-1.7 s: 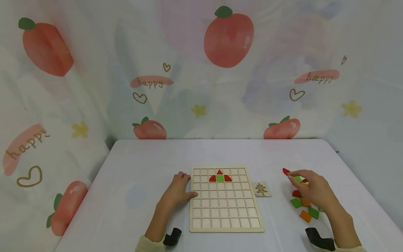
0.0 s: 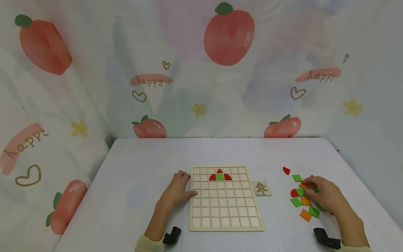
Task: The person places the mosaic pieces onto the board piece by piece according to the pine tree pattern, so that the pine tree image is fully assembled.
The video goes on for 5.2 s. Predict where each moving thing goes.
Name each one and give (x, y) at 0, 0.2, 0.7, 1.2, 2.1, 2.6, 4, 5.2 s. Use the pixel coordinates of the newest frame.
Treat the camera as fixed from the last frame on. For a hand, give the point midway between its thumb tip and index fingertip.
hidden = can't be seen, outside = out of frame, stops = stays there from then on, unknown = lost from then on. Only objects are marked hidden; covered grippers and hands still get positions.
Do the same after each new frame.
orange square tile: (304, 186) (303, 185) (293, 181) (276, 181) (240, 182) (228, 186) (221, 184) (221, 184)
right hand: (309, 187) (308, 186) (299, 184) (283, 183) (248, 184) (237, 189) (229, 187) (262, 189)

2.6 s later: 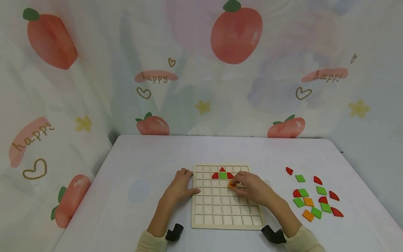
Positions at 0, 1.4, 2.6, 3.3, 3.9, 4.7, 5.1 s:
orange square tile: (231, 185) (223, 183) stops
right hand: (239, 188) (231, 186) (265, 189) (288, 189) (303, 191) stops

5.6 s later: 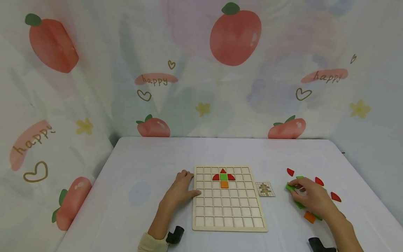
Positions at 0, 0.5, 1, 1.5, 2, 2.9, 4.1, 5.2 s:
green square tile: (290, 188) (273, 186) (258, 188) (244, 188) (234, 185) stops
right hand: (295, 190) (279, 188) (264, 189) (250, 190) (243, 188) (246, 190) (292, 196) (303, 204)

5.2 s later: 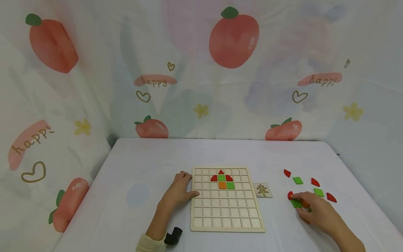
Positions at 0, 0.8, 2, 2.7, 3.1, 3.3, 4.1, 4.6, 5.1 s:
green square tile: (297, 203) (292, 201) (259, 195) (239, 190) (229, 190) (225, 188) (213, 185) stops
right hand: (299, 204) (295, 202) (263, 196) (244, 191) (234, 191) (230, 190) (221, 188) (226, 191) (247, 189)

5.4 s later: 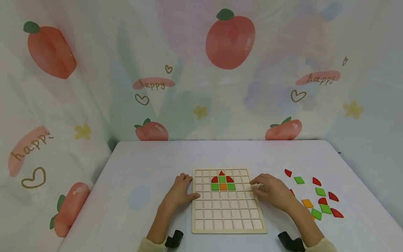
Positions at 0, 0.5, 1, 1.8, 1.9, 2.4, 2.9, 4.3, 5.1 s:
red quarter-circle tile: (292, 192) (292, 192) (292, 192) (289, 192) (288, 192) (280, 190) (268, 187) (238, 187) (240, 187)
right hand: (259, 187) (275, 186) (288, 191) (293, 194) (293, 194) (284, 193) (271, 190) (244, 188) (259, 181)

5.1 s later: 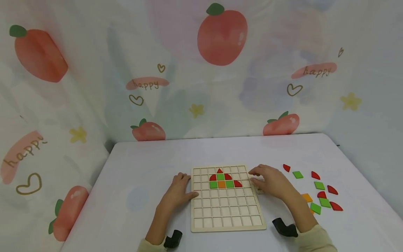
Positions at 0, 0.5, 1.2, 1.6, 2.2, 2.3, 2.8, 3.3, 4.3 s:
red quarter-circle tile: (286, 168) (286, 168) (286, 168) (287, 168) (284, 173) (284, 173) (283, 175) (271, 173) (242, 181)
right hand: (257, 177) (287, 169) (303, 169) (291, 171) (288, 172) (288, 172) (287, 176) (275, 175) (248, 183)

